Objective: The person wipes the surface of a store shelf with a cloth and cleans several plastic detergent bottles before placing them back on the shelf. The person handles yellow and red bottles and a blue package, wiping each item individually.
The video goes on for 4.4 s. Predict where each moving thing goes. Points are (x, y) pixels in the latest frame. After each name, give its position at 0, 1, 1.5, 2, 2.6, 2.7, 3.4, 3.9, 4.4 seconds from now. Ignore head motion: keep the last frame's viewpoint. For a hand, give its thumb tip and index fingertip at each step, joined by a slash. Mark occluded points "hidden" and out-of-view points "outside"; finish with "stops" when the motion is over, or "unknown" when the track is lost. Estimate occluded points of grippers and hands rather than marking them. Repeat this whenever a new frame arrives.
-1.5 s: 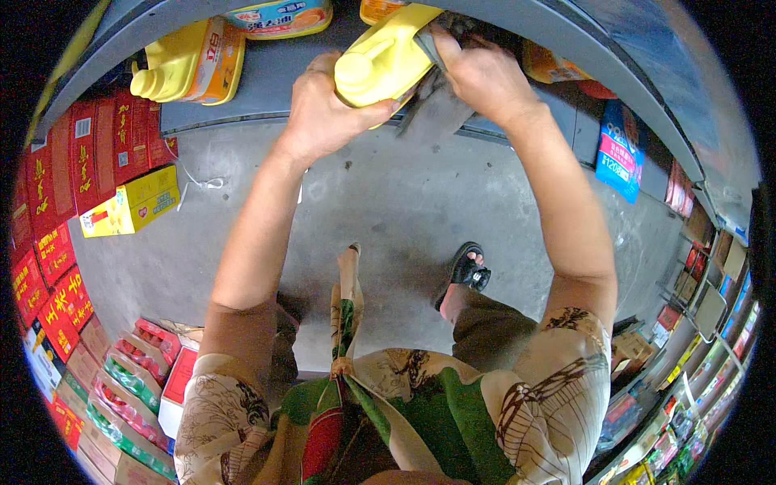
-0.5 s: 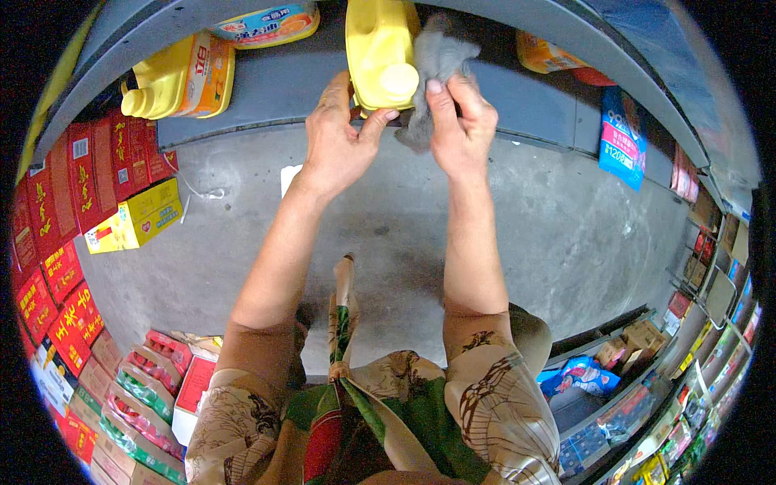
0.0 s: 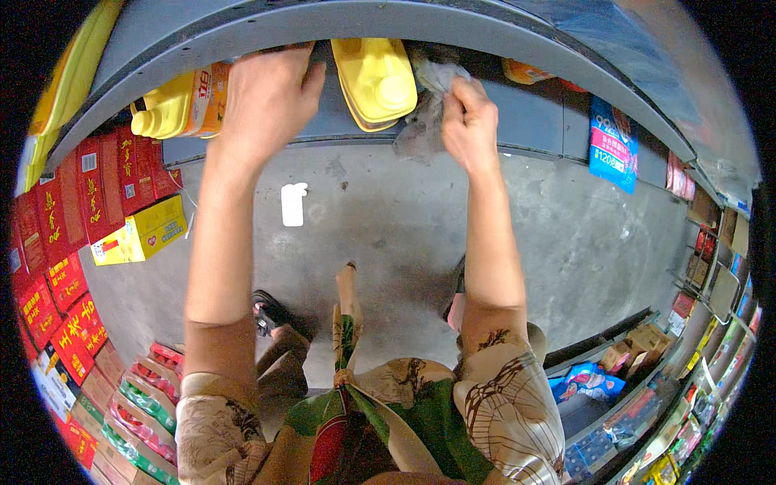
grey cleaning cloth: (429, 103) (404, 75) (394, 108) (373, 104) (416, 96) (420, 117) (494, 129) (393, 112) (425, 147)
yellow detergent jug with screw cap: (373, 82) (360, 92) (350, 99) (349, 72) (326, 80) (339, 66) (343, 43) (330, 87) (449, 60)
left hand: (327, 72)/(318, 50) (364, 94)/(339, 87) (351, 85)/(331, 85) (326, 70)/(324, 75) (318, 87)/(305, 84) (323, 85)/(310, 75) (327, 89)/(297, 80) (314, 161)/(275, 111) (433, 106)/(414, 83)
right hand: (448, 90)/(447, 92) (405, 93)/(402, 75) (413, 60)/(416, 66) (347, 152)/(344, 120) (392, 99)/(397, 74) (396, 57)/(402, 38) (527, 126)/(538, 110) (378, 148)/(371, 111) (431, 128)/(447, 92)

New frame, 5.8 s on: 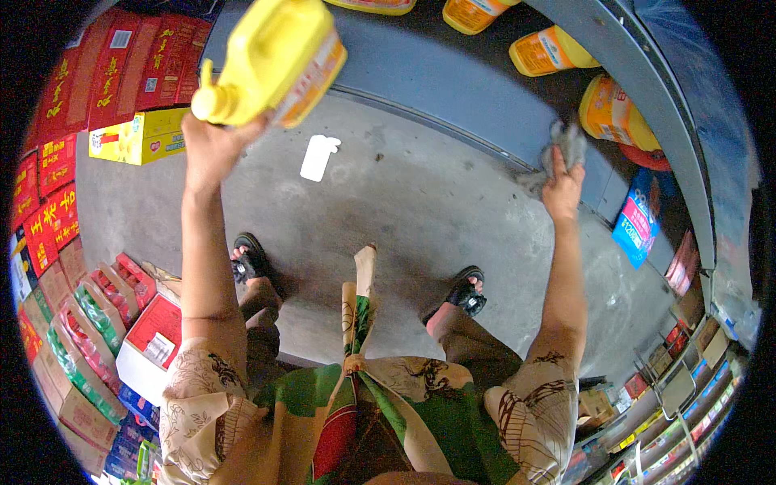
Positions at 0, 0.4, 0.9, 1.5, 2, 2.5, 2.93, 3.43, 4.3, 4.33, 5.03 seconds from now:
grey cleaning cloth: (558, 155) (488, 143) (497, 137) (556, 161) (308, 46) (261, 56) (533, 169) (628, 353) (618, 344) (621, 342) (586, 344)
yellow detergent jug with pump: (279, 61) (453, 59) (494, 59) (522, 50) (522, 50) (522, 50) (522, 50) (522, 50) (522, 50) (522, 50) hidden
left hand: (268, 108)/(250, 81) (437, 109)/(405, 59) (482, 122)/(456, 51) (480, 112)/(462, 76) (291, 311)/(293, 271) (311, 346)/(313, 304) (350, 365)/(349, 349) (350, 406)/(336, 393) (462, 462)/(448, 453) (463, 469)/(449, 461) outside
right hand: (551, 178)/(548, 142) (514, 131)/(507, 86) (517, 106)/(524, 73) (566, 154)/(592, 147) (292, 51)/(286, 25) (259, 80)/(231, 77) (532, 198)/(524, 180) (641, 342)/(628, 329) (636, 361)/(636, 336) (637, 358)/(637, 334) (602, 353)/(599, 327)

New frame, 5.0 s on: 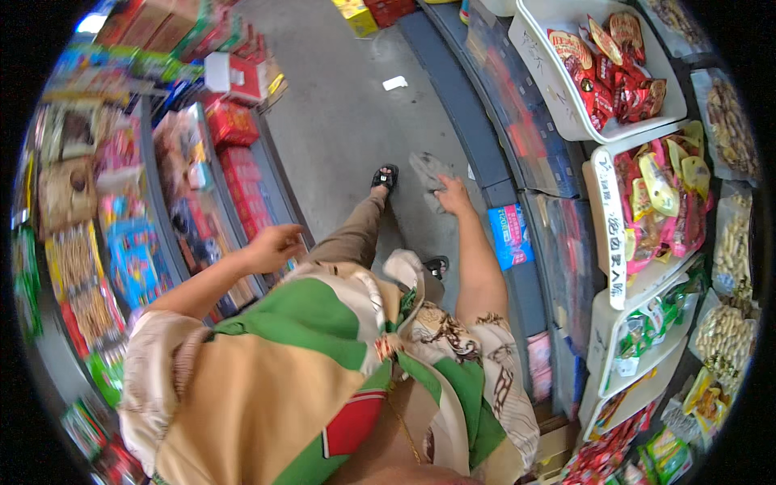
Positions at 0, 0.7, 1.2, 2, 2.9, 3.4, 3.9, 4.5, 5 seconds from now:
grey cleaning cloth: (429, 173) (466, 234) (469, 218) (501, 193) (499, 159) (536, 168) (506, 170) (453, 170) (432, 196)
yellow detergent jug with pump: (499, 130) (499, 130) (499, 130) (499, 130) (499, 130) (499, 130) (507, 142) (432, 170) (419, 178)
left hand: (299, 248)/(301, 234) (335, 200)/(335, 199) (382, 158)/(380, 153) (433, 257)/(439, 247) (439, 252)/(440, 236) (441, 246)/(443, 232) (442, 232)/(441, 221) (423, 195)/(419, 184) (418, 195)/(407, 183)
right hand: (435, 195)/(440, 176) (463, 257)/(472, 240) (474, 234)/(479, 218) (497, 194)/(509, 184) (502, 165)/(511, 166) (550, 159)/(560, 158) (516, 169)/(520, 156) (446, 185)/(440, 179) (435, 199)/(437, 181)

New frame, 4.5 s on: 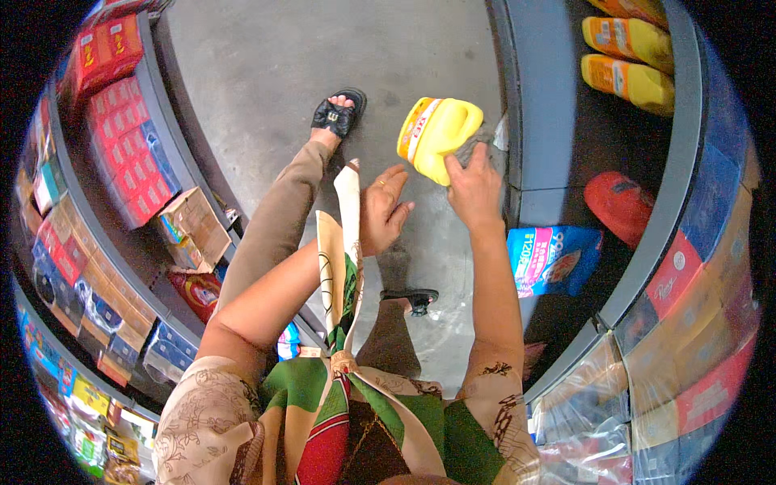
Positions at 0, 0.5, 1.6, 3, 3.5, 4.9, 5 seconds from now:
grey cleaning cloth: (483, 148) (426, 179) (450, 127) (463, 119) (488, 139) (497, 145) (495, 142)
yellow detergent jug with pump: (439, 136) (409, 134) (422, 130) (443, 147) (465, 119) (471, 125) (473, 124)
left hand: (406, 203)/(402, 173) (400, 171)/(382, 138) (420, 166)/(407, 141) (424, 122)/(437, 115) (442, 157)/(428, 138) (449, 164)/(440, 146) (451, 163)/(444, 145)
right hand: (459, 174)/(452, 159) (430, 188)/(443, 151) (439, 162)/(440, 140) (466, 159)/(463, 128) (471, 148)/(501, 134) (483, 154)/(496, 136) (489, 156)/(494, 136)

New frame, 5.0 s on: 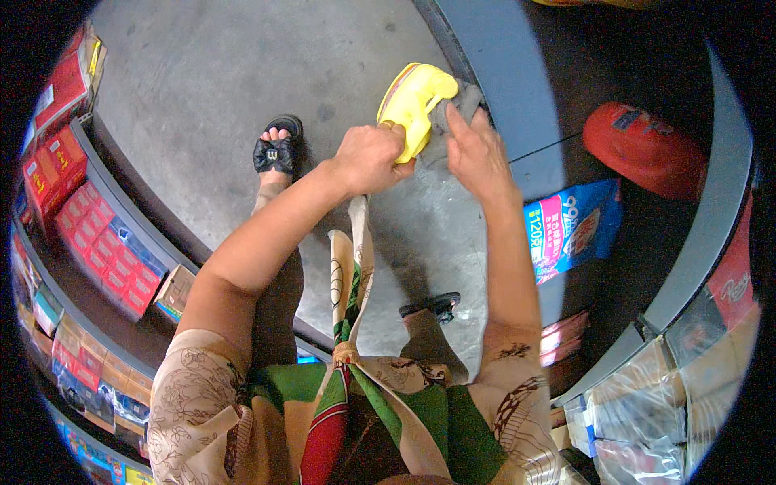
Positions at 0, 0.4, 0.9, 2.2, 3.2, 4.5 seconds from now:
grey cleaning cloth: (453, 119) (479, 77) (412, 80) (462, 209) (577, 99) (493, 132)
yellow detergent jug with pump: (415, 107) (395, 97) (388, 112) (397, 109) (408, 112) (653, 104)
left hand: (408, 163)/(393, 144) (345, 118)/(351, 95) (351, 107)/(361, 86) (352, 104)/(361, 87) (361, 109)/(372, 90) (618, 74)/(611, 49)
right hand: (451, 138)/(450, 111) (495, 93)/(484, 61) (424, 107)/(417, 86) (514, 194)/(523, 174) (571, 106)/(597, 97) (485, 180)/(472, 164)

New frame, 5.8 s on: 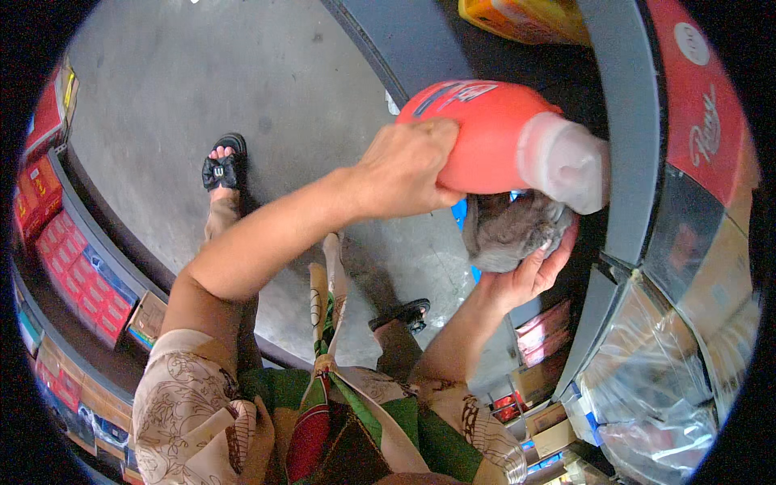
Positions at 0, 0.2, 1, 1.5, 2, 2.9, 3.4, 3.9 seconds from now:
grey cleaning cloth: (515, 228) (492, 196) (508, 97) (559, 134) (400, 165) outside (400, 166) (290, 52)
red detergent bottle with clear cap: (497, 139) (491, 132) (272, 91) (269, 102) (260, 116) (274, 114) (268, 117) (265, 117)
left hand: (448, 182)/(444, 145) (428, 183)/(429, 119) (251, 127)/(248, 95) (247, 141)/(245, 113) (239, 149)/(238, 131) (252, 145)/(245, 119) (245, 139)/(241, 116) (247, 136)/(242, 111)
right hand: (540, 241)/(570, 217) (532, 163)/(527, 137) (499, 82)/(519, 61) (547, 123)/(564, 111) (390, 211)/(390, 183) outside (408, 191)/(401, 157) (297, 55)/(307, 41)

